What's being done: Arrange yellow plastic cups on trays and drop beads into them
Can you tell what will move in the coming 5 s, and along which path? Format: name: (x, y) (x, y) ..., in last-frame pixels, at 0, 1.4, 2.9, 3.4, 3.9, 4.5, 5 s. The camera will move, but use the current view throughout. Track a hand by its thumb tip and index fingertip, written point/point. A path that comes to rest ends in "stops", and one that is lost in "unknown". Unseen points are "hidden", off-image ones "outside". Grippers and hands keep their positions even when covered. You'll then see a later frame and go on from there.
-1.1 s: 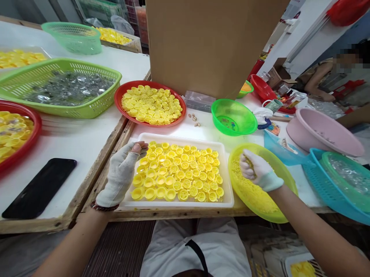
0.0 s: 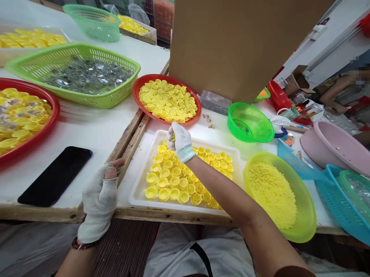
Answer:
right hand: (171, 121)/(171, 132) (164, 133)/(166, 145) (257, 189)/(254, 184) (270, 172)/(269, 180) (245, 148)/(242, 167) (184, 145)/(184, 160) (177, 146)/(176, 162)

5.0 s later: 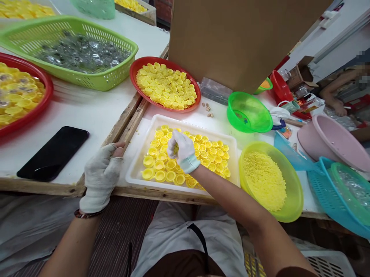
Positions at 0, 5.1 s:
right hand: (174, 129)/(173, 145) (191, 146)/(187, 159)

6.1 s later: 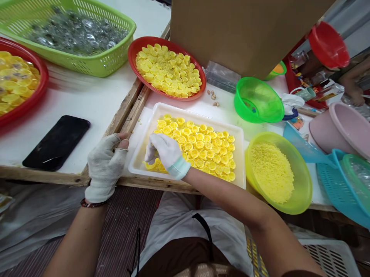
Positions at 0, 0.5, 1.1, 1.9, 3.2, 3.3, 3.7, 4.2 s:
right hand: (146, 131)/(151, 147) (260, 162)/(261, 163) (280, 141)/(283, 152) (167, 122)/(171, 136) (161, 115)/(165, 127) (196, 113)/(201, 125) (248, 172)/(252, 169) (260, 129)/(259, 140)

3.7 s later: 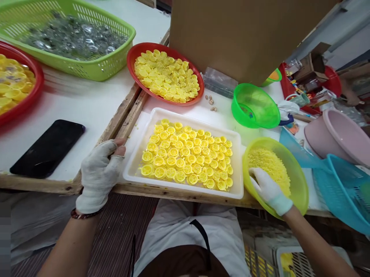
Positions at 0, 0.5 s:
right hand: (246, 178)/(250, 176) (257, 136)/(257, 147)

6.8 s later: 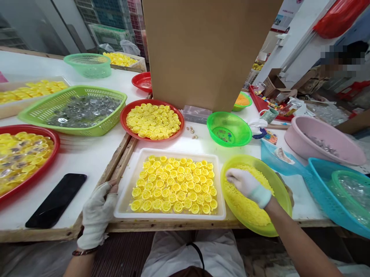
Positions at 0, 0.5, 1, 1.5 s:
right hand: (227, 178)/(228, 183) (181, 154)/(178, 156) (235, 196)/(235, 196) (166, 167)/(164, 166)

